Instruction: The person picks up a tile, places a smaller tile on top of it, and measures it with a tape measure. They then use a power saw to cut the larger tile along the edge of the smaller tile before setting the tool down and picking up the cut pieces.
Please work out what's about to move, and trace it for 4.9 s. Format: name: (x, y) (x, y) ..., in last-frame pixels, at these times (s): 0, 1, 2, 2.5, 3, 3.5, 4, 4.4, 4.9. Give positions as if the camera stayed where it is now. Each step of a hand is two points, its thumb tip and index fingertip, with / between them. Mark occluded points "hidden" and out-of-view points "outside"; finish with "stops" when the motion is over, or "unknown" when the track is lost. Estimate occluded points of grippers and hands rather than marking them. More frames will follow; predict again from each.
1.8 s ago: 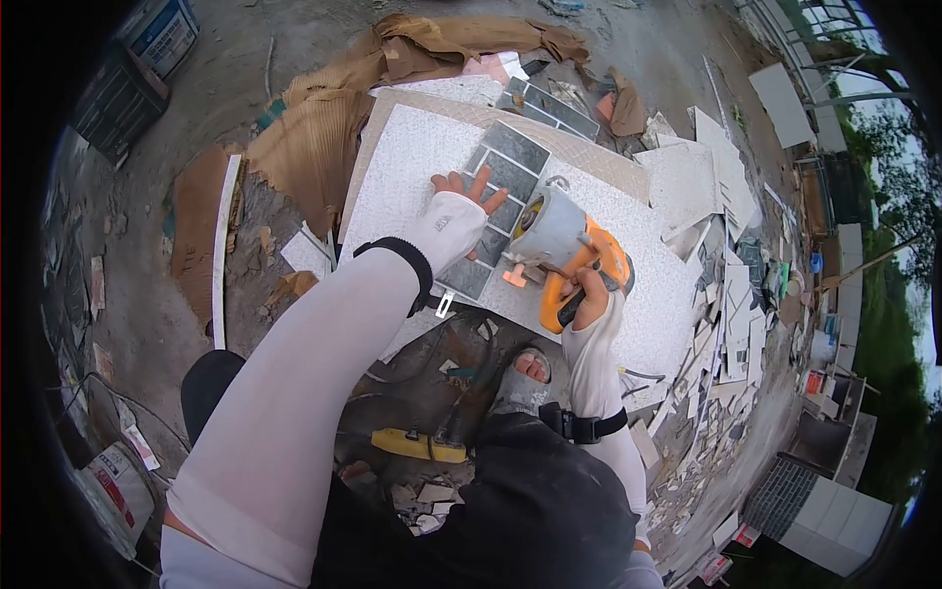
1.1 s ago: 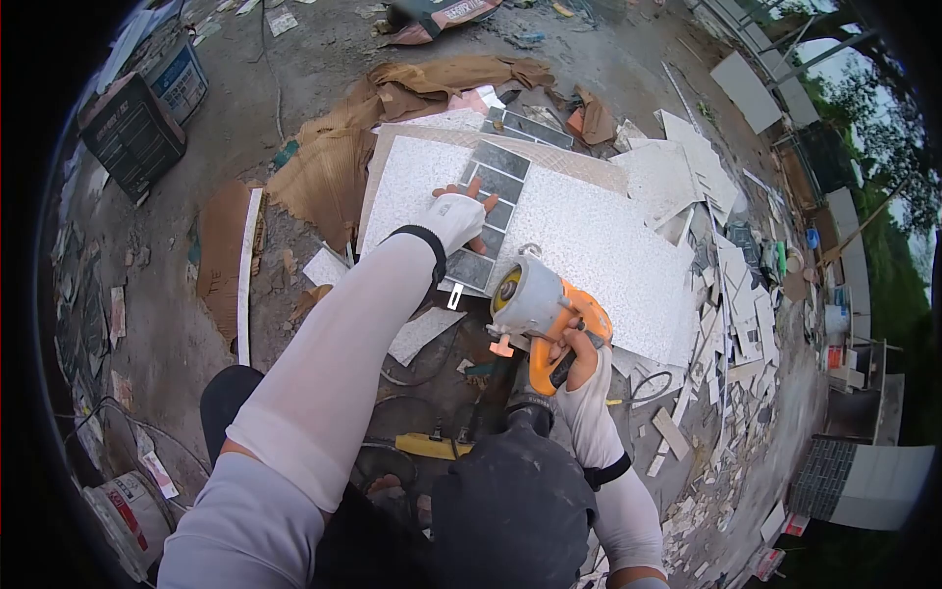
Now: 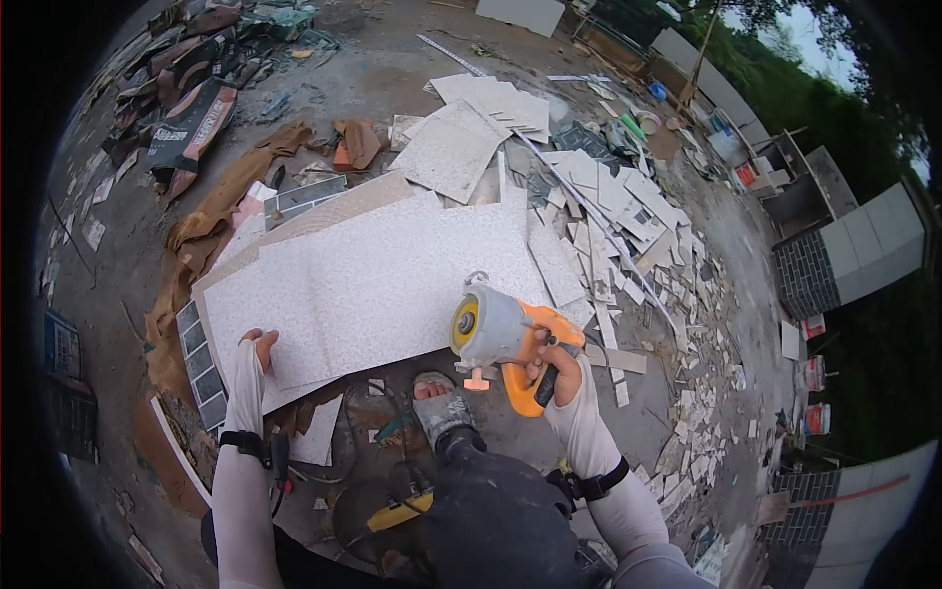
orange and grey power saw: (512, 342) (745, 479) (764, 430) (665, 303) (618, 278) (613, 275) stops
large white speckled tile: (390, 287) (453, 307) (647, 332) (606, 322) (587, 325) (582, 323) stops
left hand: (271, 335)/(257, 332) (342, 355)/(345, 306) (594, 340)/(594, 319) (555, 337)/(534, 325) (539, 360)/(533, 370) (539, 360)/(532, 369) stops
right hand: (544, 350)/(541, 334) (767, 495)/(767, 485) (785, 446)/(781, 437) (682, 312)/(680, 301) (632, 279)/(630, 276) (629, 270)/(624, 267) stops

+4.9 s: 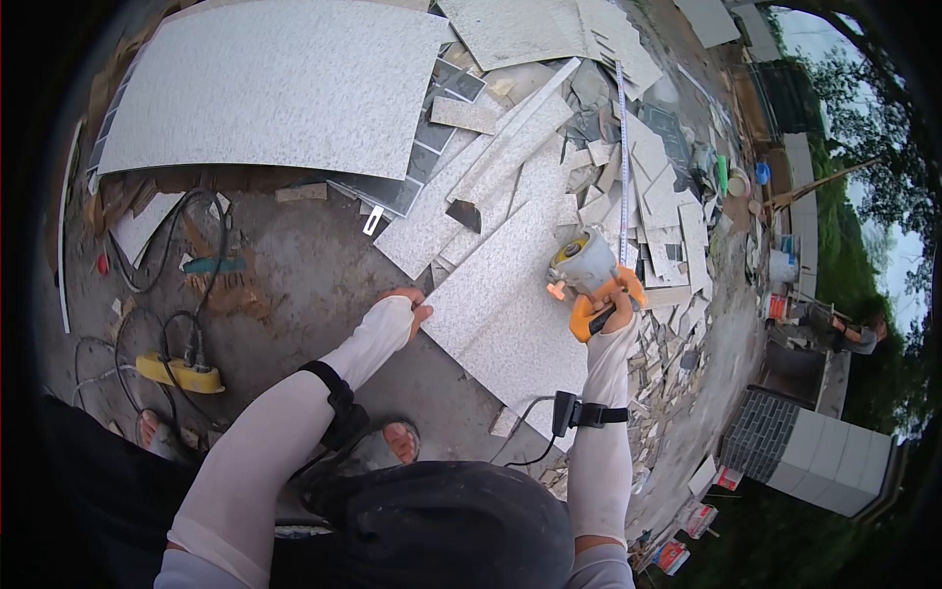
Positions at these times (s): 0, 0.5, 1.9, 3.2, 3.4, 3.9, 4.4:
orange and grey power saw: (593, 277) (590, 279) (572, 300) (552, 325) (548, 331) (543, 332) (535, 344)
right hand: (620, 287)/(614, 279) (612, 295)/(609, 284) (593, 319)/(589, 312) (575, 348)/(571, 344) (570, 355)/(567, 352) (564, 356)/(563, 350) (558, 371)/(557, 365)

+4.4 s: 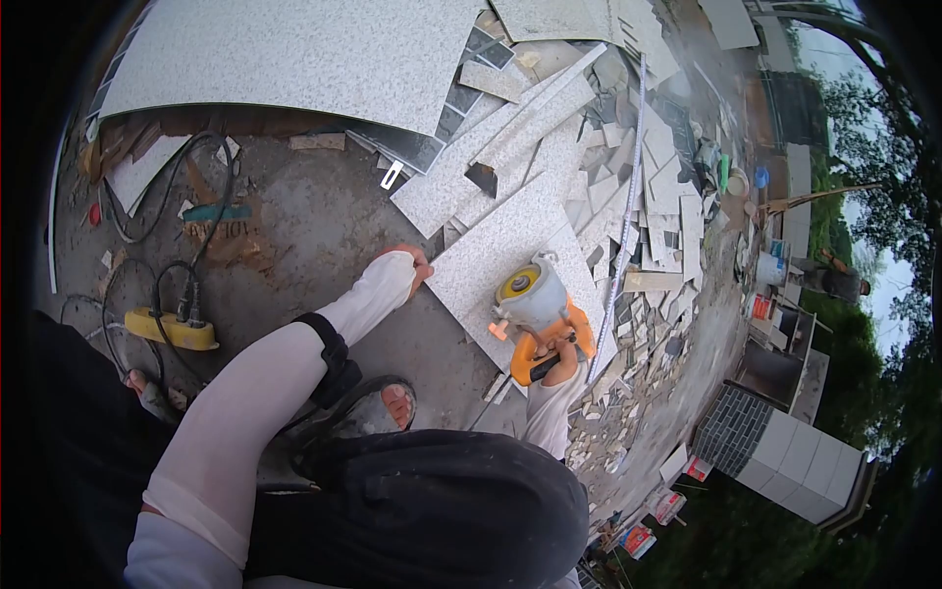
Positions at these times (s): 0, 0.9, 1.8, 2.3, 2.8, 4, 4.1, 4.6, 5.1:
orange and grey power saw: (542, 312) (530, 324) (516, 336) (510, 342) (504, 348) (530, 378) (535, 385) (531, 451) (525, 476)
large white speckled tile: (515, 262) (530, 259) (534, 268) (534, 270) (533, 273) (539, 315) stops
left hand: (428, 272)/(418, 272) (429, 272)/(419, 269) (428, 270)/(419, 269) (427, 272)/(419, 269) (428, 272)/(418, 270) (423, 270)/(414, 268) (423, 274)/(416, 269) (454, 290)/(462, 265) (477, 345)/(482, 331)
right hand: (562, 341)/(561, 335) (547, 354)/(547, 349) (534, 367)/(534, 360) unknown

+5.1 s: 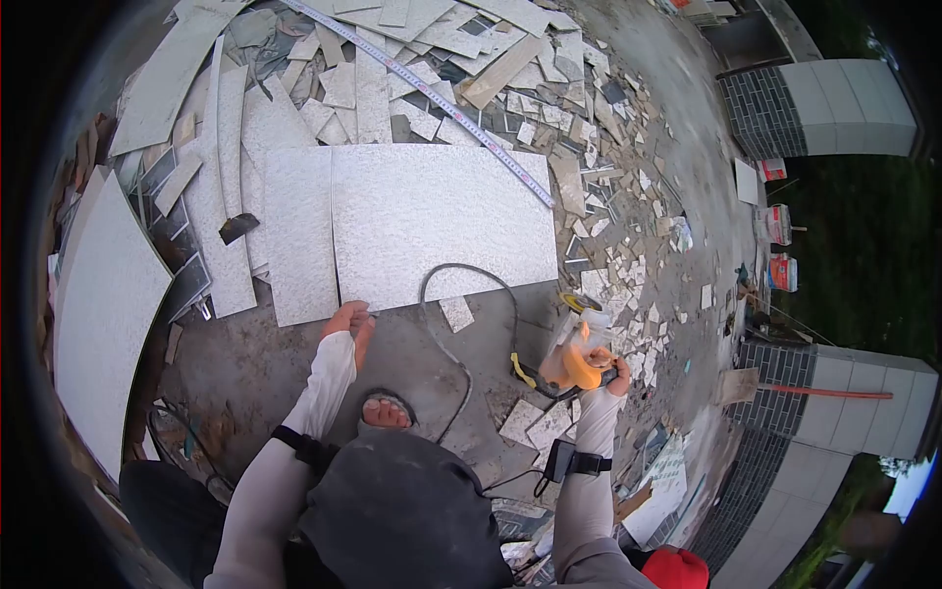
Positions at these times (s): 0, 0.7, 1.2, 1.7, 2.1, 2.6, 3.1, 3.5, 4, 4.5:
orange and grey power saw: (577, 350) (602, 346) stops
large white speckled tile: (442, 218) (442, 218) (442, 218) (442, 218) (442, 218) (446, 214) (375, 264) (174, 286) (135, 335) (110, 336)
narrow white speckled tile strip: (300, 233) (300, 233) (301, 233) (264, 221) (224, 134) (205, 107) stops
left hand: (364, 321)/(359, 305) (341, 318)/(338, 305) (288, 301)/(264, 285) (241, 272)/(249, 284) (204, 162)/(212, 164) (170, 242)/(169, 224) unknown
right hand: (620, 360)/(608, 350) (634, 367)/(639, 367) (521, 482)/(519, 477) (357, 355)/(356, 346) (407, 326)/(408, 316) (457, 276)/(446, 283) (385, 384)/(384, 381) (135, 416)/(143, 409) (120, 435)/(139, 442) (123, 447)/(132, 443)

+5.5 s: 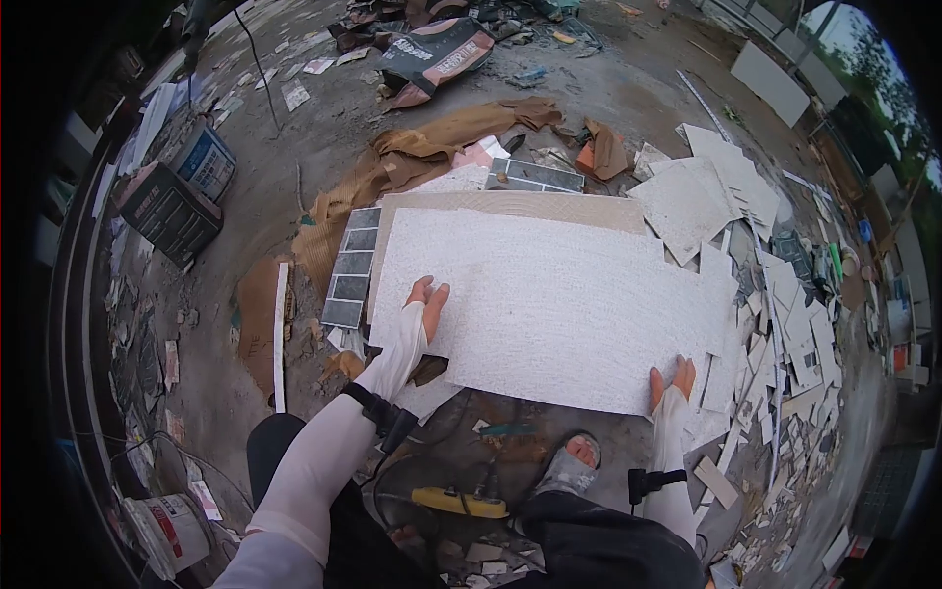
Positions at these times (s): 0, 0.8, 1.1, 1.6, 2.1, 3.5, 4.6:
large white speckled tile: (567, 314) (559, 301) (559, 296) (554, 301) (548, 302) (543, 314) (557, 307)
left hand: (446, 285)/(429, 278) (443, 278)/(422, 273) (445, 270)/(423, 267) (444, 294)/(421, 276) (425, 361)/(410, 339) (421, 354)/(404, 344) (411, 345)/(423, 314)
right hand: (658, 373)/(684, 359) (635, 354)/(663, 345) (637, 348)/(664, 341) (658, 336)/(678, 325) (664, 264)/(672, 261) (661, 263)/(669, 261) (644, 404)/(663, 401)

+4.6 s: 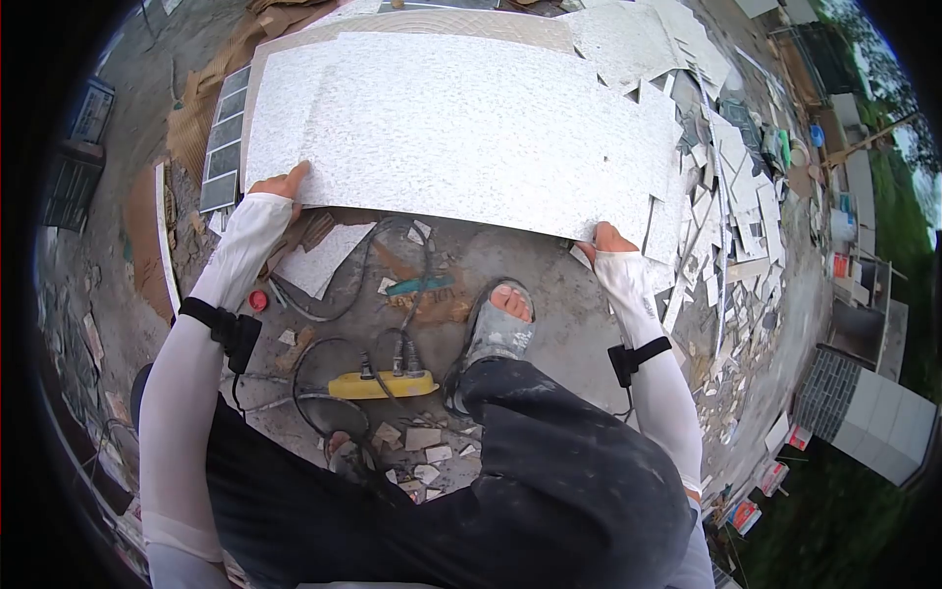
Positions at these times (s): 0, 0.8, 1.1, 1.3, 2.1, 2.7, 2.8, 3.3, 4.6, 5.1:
large white speckled tile: (464, 133) (436, 126) (434, 126) (434, 125) (436, 124) (448, 123) (453, 123) (457, 125) (488, 120) (498, 128)
left hand: (288, 203)/(299, 162) (276, 156)/(282, 168) (275, 156)/(284, 168) (274, 158)/(281, 169) (283, 175)/(285, 184) (288, 179)/(286, 179) (293, 166)/(284, 165) (327, 63)/(309, 78) (349, 41)/(343, 31) (355, 52)/(363, 25)

